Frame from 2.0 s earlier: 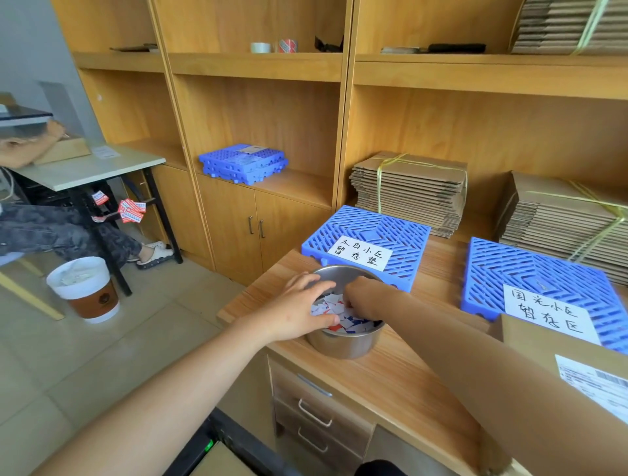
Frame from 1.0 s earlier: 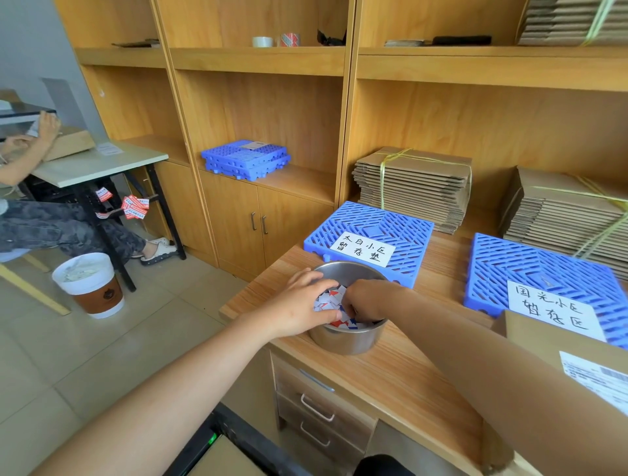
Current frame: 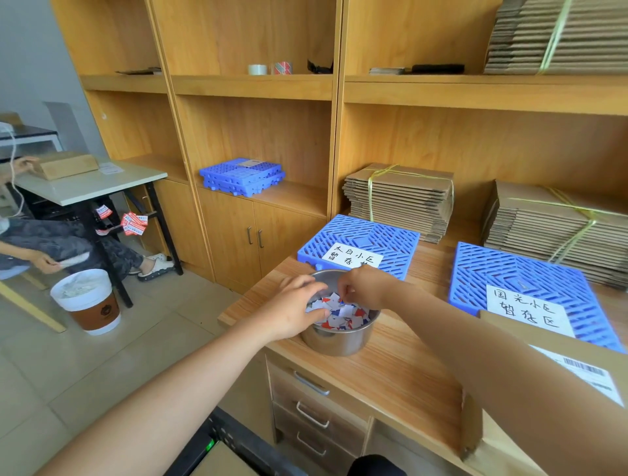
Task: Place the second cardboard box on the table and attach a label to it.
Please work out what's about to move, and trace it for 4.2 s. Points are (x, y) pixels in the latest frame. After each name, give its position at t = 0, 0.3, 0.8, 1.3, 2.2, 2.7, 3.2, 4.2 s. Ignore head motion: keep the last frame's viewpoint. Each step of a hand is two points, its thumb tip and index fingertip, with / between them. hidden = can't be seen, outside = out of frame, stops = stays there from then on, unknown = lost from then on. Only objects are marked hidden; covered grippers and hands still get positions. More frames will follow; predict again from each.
small blue sticker: hidden hidden (521, 340) (588, 364) (579, 358) (565, 353) (564, 350) (570, 343)
left hand: (328, 309)/(325, 281) (341, 298)/(340, 285) (492, 328)/(490, 335) (577, 353)/(576, 364) (568, 358)/(574, 361) (560, 351)/(559, 357) (557, 349)/(554, 356) (565, 346)/(578, 354)
right hand: (348, 296)/(344, 299) (369, 291)/(363, 293) (532, 340)/(526, 336) (599, 366)/(600, 368) (585, 355)/(583, 367) (578, 351)/(581, 365) (574, 350)/(574, 362) (580, 352)/(571, 343)

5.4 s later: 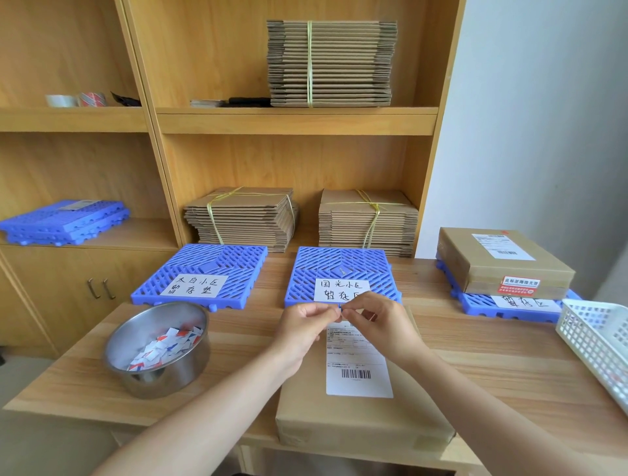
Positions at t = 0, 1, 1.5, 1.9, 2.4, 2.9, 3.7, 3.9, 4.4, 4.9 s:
left hand: (337, 309)/(342, 311) (350, 317)/(351, 315) (345, 307)/(346, 307) (339, 308)/(347, 309) (344, 311)/(347, 316) (342, 314)/(342, 318) (339, 311)/(344, 314) (339, 312)/(344, 312) (339, 309)/(344, 314) (344, 309)/(347, 312)
right hand: (346, 312)/(340, 315) (352, 308)/(353, 319) (351, 307)/(350, 312) (352, 310)/(356, 321) (350, 313)/(351, 322) (347, 314)/(348, 322) (350, 311)/(352, 321) (351, 311)/(356, 324) (349, 308)/(351, 318) (352, 310)/(357, 320)

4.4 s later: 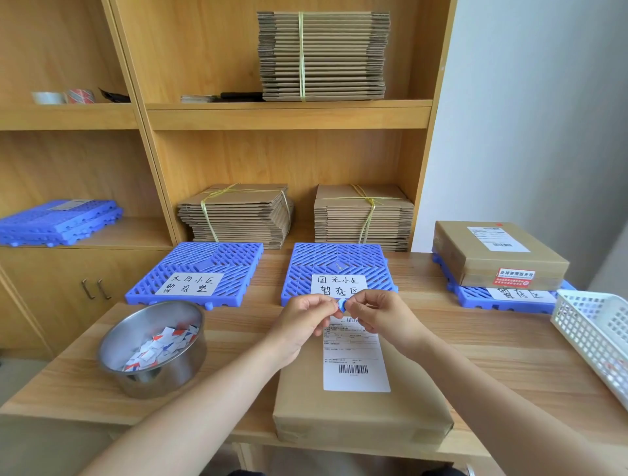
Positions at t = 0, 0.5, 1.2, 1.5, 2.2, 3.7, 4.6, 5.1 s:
small blue sticker: (341, 305) (345, 306) (349, 306) (367, 303) hidden hidden hidden (372, 301)
left hand: (335, 305)/(341, 310) (340, 304)/(343, 308) (346, 302)/(350, 305) (369, 302)/(372, 309) (612, 329)/(608, 337) (444, 295)/(444, 310) (353, 292)/(356, 299) (340, 299)/(342, 295)
right hand: (346, 303)/(347, 313) (348, 306)/(354, 316) (354, 304)/(353, 311) (392, 309)/(398, 318) outside (457, 313)/(459, 317) (366, 290)/(369, 312) (378, 298)/(389, 305)

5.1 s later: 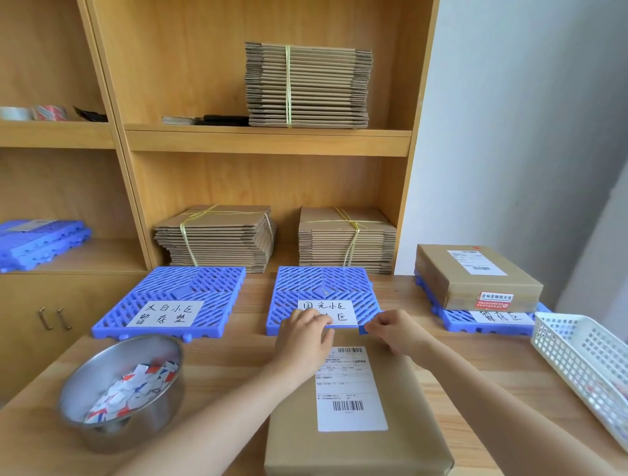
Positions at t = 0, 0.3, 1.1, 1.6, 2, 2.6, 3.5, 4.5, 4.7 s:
brown cardboard box with shipping label: (354, 407) (354, 407) (354, 407) (354, 407) (354, 407) (350, 418) (328, 310) (314, 274) (302, 278)
small blue sticker: (363, 330) (365, 336) (364, 337) (364, 337) (366, 338) (374, 362) (345, 272) (329, 242) (332, 244)
left hand: (330, 328)/(332, 324) (328, 333)/(329, 329) (329, 336)/(328, 331) (327, 336)/(327, 324) (322, 350)/(326, 343) outside/(336, 411) (299, 342)/(314, 311) (287, 294)/(288, 289) (271, 303)/(262, 315)
right hand: (368, 327)/(381, 334) (366, 333)/(374, 338) (363, 331)/(377, 318) (366, 330)/(372, 313) (389, 342)/(369, 327) outside/(375, 406) (361, 342)/(344, 311) (335, 288)/(331, 283) (318, 294)/(324, 299)

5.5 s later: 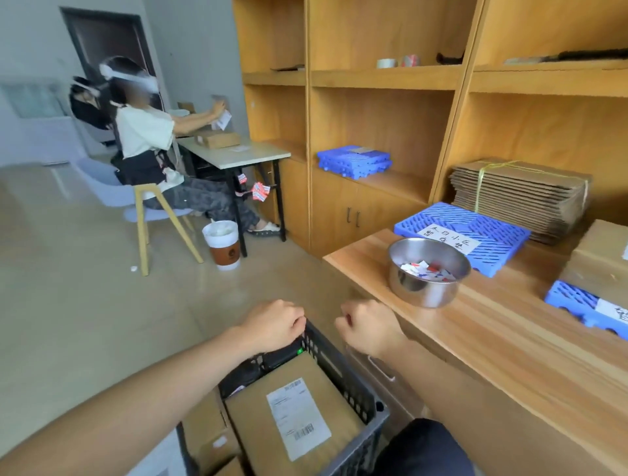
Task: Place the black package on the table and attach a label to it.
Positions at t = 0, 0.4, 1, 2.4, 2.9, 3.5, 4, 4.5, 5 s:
brown cardboard box with shipping label: (603, 263) (603, 263) (603, 263) (603, 263) (603, 263) (603, 263) (603, 263) outside outside
black plastic package with shipping label: (157, 459) (157, 459) (157, 459) (252, 349) (555, 315) outside outside stops
left hand: (303, 314)/(290, 329) (236, 357)/(235, 360) (165, 428)/(217, 382) (251, 306)/(264, 293) (548, 284)/(542, 285) (625, 411)/outside (612, 300)/(617, 284) (594, 267)/(599, 249) (575, 260)/(582, 244)
right hand: (342, 314)/(353, 327) (276, 359)/(279, 364) (245, 406)/(247, 405) (294, 334)/(291, 349) outside outside outside outside outside

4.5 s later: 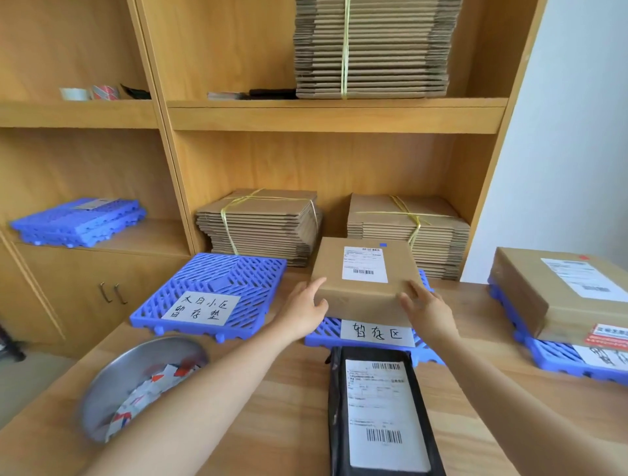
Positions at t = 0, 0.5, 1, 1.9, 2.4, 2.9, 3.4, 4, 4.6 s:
small white-backed sticker: hidden hidden hidden hidden hidden hidden hidden (143, 364) (158, 361)
left hand: (324, 299)/(324, 276) (303, 307)/(306, 283) (240, 361)/(251, 340) (98, 370)/(117, 345) (92, 368)/(114, 348) (93, 368)/(113, 347) (96, 369)/(115, 350) (142, 364)/(142, 362) (135, 366)/(147, 359)
right hand: (401, 294)/(407, 281) (375, 295)/(384, 277) (317, 356)/(312, 342) (145, 395)/(139, 398) (121, 419)/(126, 419) (142, 388)/(154, 396) (152, 379)/(173, 382) (141, 374)/(157, 381) (167, 357)/(170, 370)

